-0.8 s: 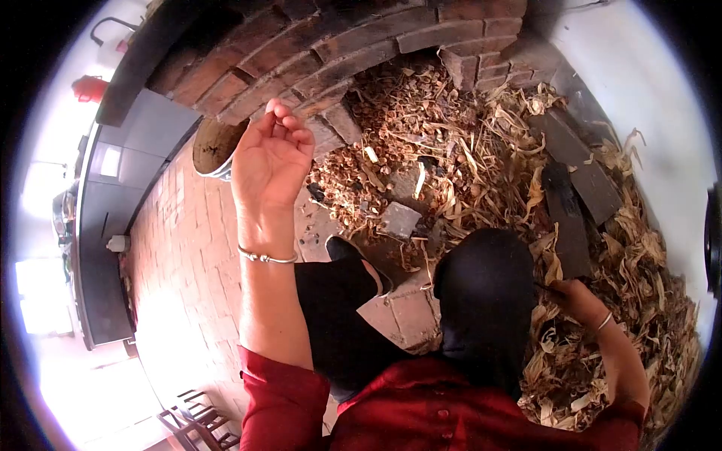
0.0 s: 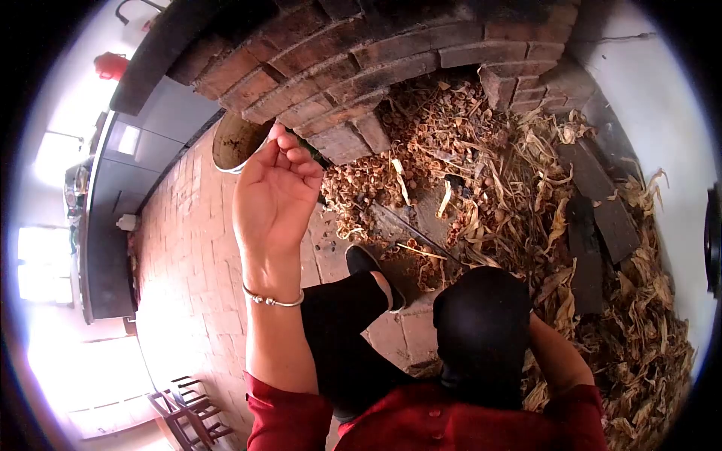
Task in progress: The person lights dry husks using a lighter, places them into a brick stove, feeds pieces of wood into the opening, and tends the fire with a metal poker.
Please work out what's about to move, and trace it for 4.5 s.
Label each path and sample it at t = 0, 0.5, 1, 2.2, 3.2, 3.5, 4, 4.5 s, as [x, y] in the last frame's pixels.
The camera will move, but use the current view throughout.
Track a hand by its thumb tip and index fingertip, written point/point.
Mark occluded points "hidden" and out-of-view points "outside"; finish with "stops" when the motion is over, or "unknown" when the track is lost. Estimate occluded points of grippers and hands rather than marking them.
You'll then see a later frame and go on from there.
long-handled metal fire shovel: [431, 242] [426, 237] [433, 243] [521, 237] [515, 225] [506, 218] [480, 259] [459, 249]
left hand: [269, 143]/[278, 129] [270, 142]/[278, 127] [275, 138]/[286, 126] [335, 117]/[343, 104] [321, 121]/[329, 108] [318, 119]/[331, 107] [319, 120]/[330, 107] [298, 128]/[310, 114]
right hand: [492, 281]/[486, 285] [491, 282]/[483, 286] [512, 293]/[504, 297] [564, 344]/[568, 331] [556, 317]/[560, 303] [558, 312]/[562, 298] [562, 361]/[561, 353] [526, 332]/[526, 319]

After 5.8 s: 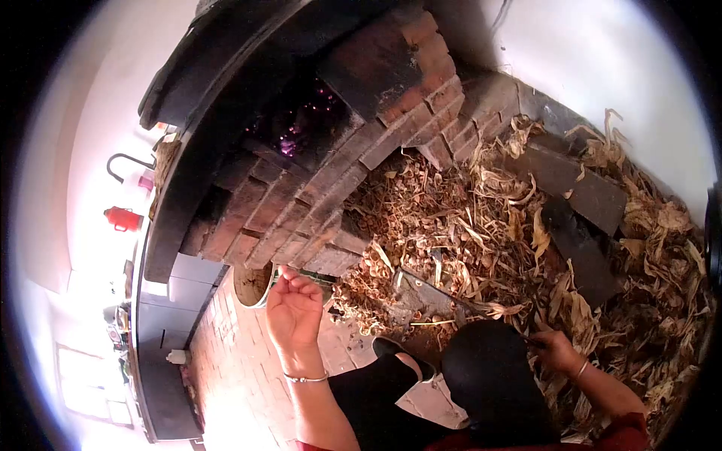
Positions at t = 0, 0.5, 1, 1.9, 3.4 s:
long-handled metal fire shovel: [451, 297] [480, 277] [465, 217] [347, 116] [346, 118]
scoop of nut shells and dry husks: [375, 268] [380, 212] [340, 144] hidden hidden
left hand: [281, 278]/[281, 268] [288, 269]/[289, 259] [291, 260]/[293, 249] [274, 275]/[273, 261] [271, 275]/[269, 264]
right hand: [534, 354]/[529, 341] [581, 355]/[580, 344] [586, 329]/[587, 317] [419, 119]/[422, 122] [468, 144]/[464, 150]

